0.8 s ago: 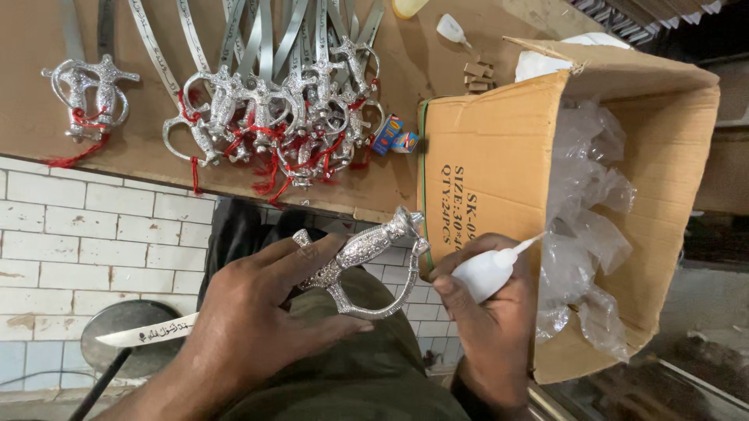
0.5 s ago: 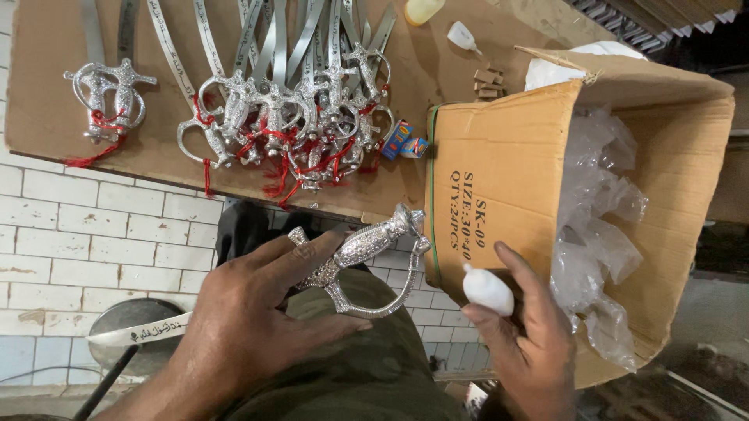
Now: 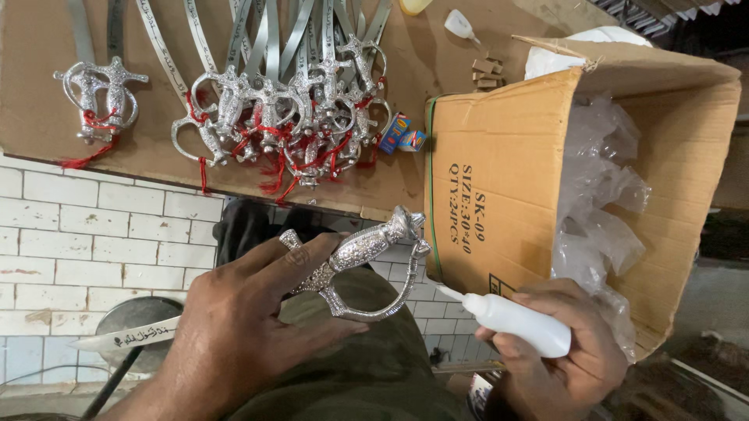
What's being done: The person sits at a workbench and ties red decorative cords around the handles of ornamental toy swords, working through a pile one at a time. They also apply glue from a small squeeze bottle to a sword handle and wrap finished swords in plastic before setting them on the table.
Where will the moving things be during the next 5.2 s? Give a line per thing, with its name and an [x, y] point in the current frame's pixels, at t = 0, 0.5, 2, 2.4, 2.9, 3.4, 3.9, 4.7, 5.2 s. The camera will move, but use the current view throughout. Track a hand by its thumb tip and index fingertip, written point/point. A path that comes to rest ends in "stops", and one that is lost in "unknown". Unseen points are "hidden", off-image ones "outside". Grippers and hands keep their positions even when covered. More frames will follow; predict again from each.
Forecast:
silver toy sword without a cord: [318, 274] [318, 278] [295, 265] [296, 260] [297, 233] [213, 150] outside outside outside
small white glue squeeze bottle: [517, 323] [504, 317] [423, 204] [389, 191] [393, 180] stops
left hand: [350, 330]/[323, 236] [350, 331]/[325, 238] [337, 335]/[304, 240] [329, 327]/[305, 240] [321, 289]/[292, 194] [226, 204]/[103, 98] outside unknown
right hand: [502, 325]/[524, 298] [489, 321]/[514, 294] [424, 222]/[425, 209] [386, 200]/[398, 189] [389, 203]/[422, 180] [380, 230]/[384, 220] outside/[7, 194] outside outside

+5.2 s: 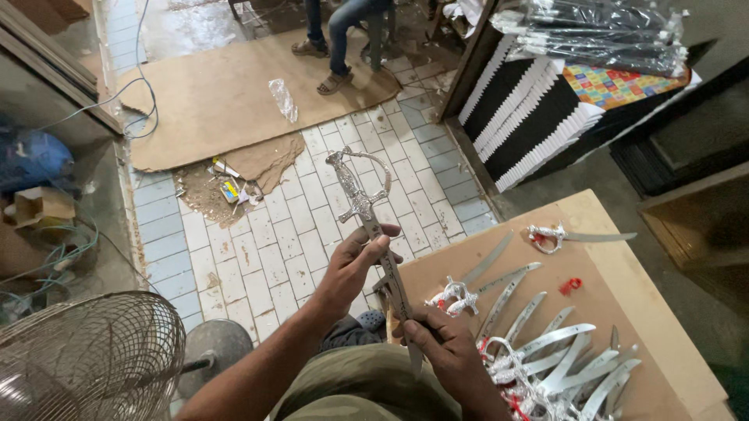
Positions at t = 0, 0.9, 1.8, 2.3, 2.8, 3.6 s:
silver toy sword without a cord: [366, 215] [508, 296] [631, 280] [632, 282] stops
left hand: [380, 239]/[397, 234] [490, 364]/[492, 342] [349, 236]/[340, 227] unknown
right hand: [412, 325]/[400, 319] outside/[498, 420] [621, 275]/[614, 272] [608, 285]/[610, 293] [596, 262]/[601, 264] [483, 373]/[505, 372]

